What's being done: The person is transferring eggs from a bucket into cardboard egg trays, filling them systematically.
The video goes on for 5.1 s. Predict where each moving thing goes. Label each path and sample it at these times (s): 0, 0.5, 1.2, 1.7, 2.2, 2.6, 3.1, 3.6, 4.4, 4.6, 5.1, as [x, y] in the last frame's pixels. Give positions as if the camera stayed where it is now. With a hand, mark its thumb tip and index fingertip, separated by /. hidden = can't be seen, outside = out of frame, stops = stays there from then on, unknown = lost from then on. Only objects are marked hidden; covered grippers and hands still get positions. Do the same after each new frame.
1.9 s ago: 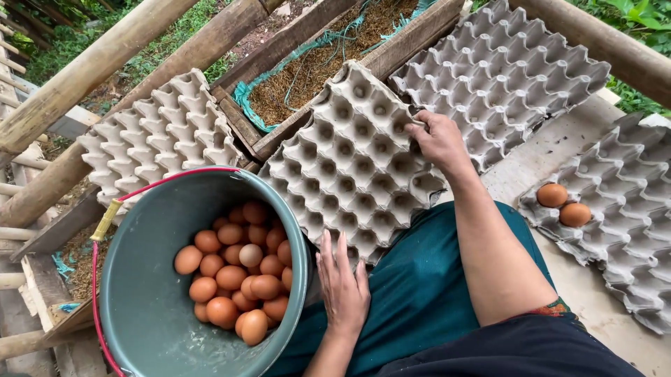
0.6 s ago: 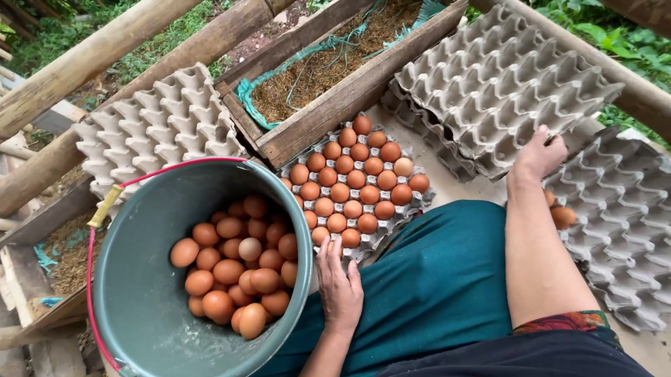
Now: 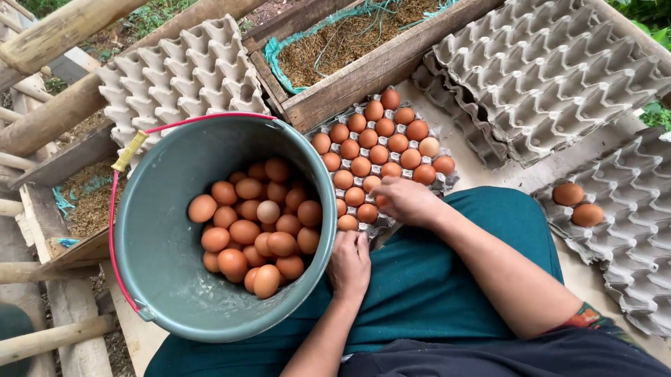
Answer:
light brown egg: [347, 223] [339, 213] [352, 223] [395, 265] [187, 242] [205, 251] [188, 247] [201, 246] [197, 247] [201, 247] [213, 240]
brown egg: [443, 164] [443, 164] [442, 157] [453, 136] [465, 113] [306, 181] [303, 177] hidden hidden hidden hidden
left hand: [364, 234]/[364, 241] [348, 240]/[344, 216] [361, 233]/[347, 211] [393, 275]/[388, 240] [192, 255]/[163, 226] [207, 268]/[186, 239] [177, 260]/[160, 235] [187, 263]/[174, 236] [178, 267]/[162, 236] [181, 269]/[165, 237] [196, 265]/[149, 236]
right hand: [383, 212]/[374, 196] [367, 223]/[355, 215] [450, 144]/[430, 139] [438, 164]/[452, 167] [449, 128]/[463, 116] [285, 205]/[265, 182] [241, 191]/[256, 184] [296, 237]/[272, 208] [246, 233]/[247, 229] [253, 234]/[248, 225] [178, 267]/[175, 249]

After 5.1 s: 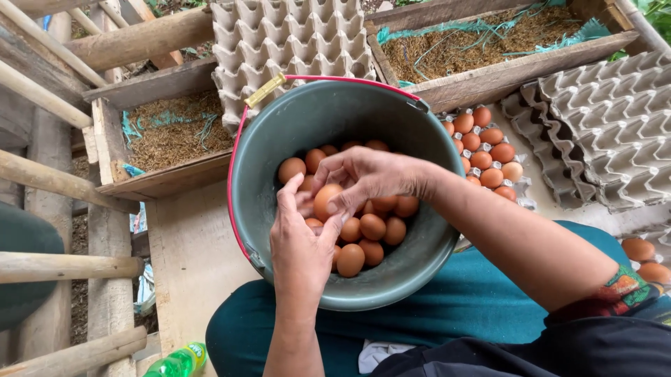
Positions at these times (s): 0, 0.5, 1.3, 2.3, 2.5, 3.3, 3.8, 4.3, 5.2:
light brown egg: [329, 201] [344, 190] [365, 174] stops
brown egg: hidden hidden [497, 210] [457, 209] [345, 216] [326, 208] [344, 220] [338, 237] [379, 232]
brown egg: [504, 195] [504, 195] [515, 201] [574, 145] [452, 198] [400, 248] stops
left hand: [345, 216]/[302, 176] [333, 207]/[301, 180] [525, 227]/[526, 220] [479, 223]/[479, 188] [360, 232]/[347, 196] [339, 225]/[319, 183] [300, 219]/[283, 174] [305, 203]/[291, 175] [553, 272]/[573, 263]
right hand: [328, 212]/[314, 196] [350, 162]/[351, 158] [511, 198]/[522, 199] [569, 156]/[591, 129] [462, 220]/[451, 183] [367, 232]/[379, 203] [345, 219]/[342, 202] [329, 239]/[355, 237] [493, 204]/[483, 198]

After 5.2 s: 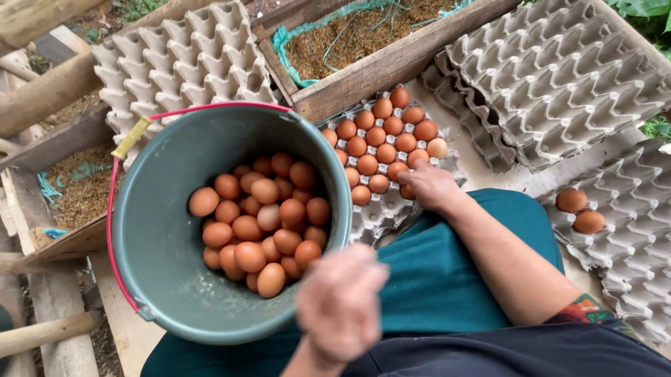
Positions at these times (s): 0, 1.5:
brown egg: [408, 191] [368, 194]
left hand: [374, 283]/[386, 272] [363, 200]/[350, 186]
right hand: [413, 185]/[404, 180] [451, 143]/[456, 137]

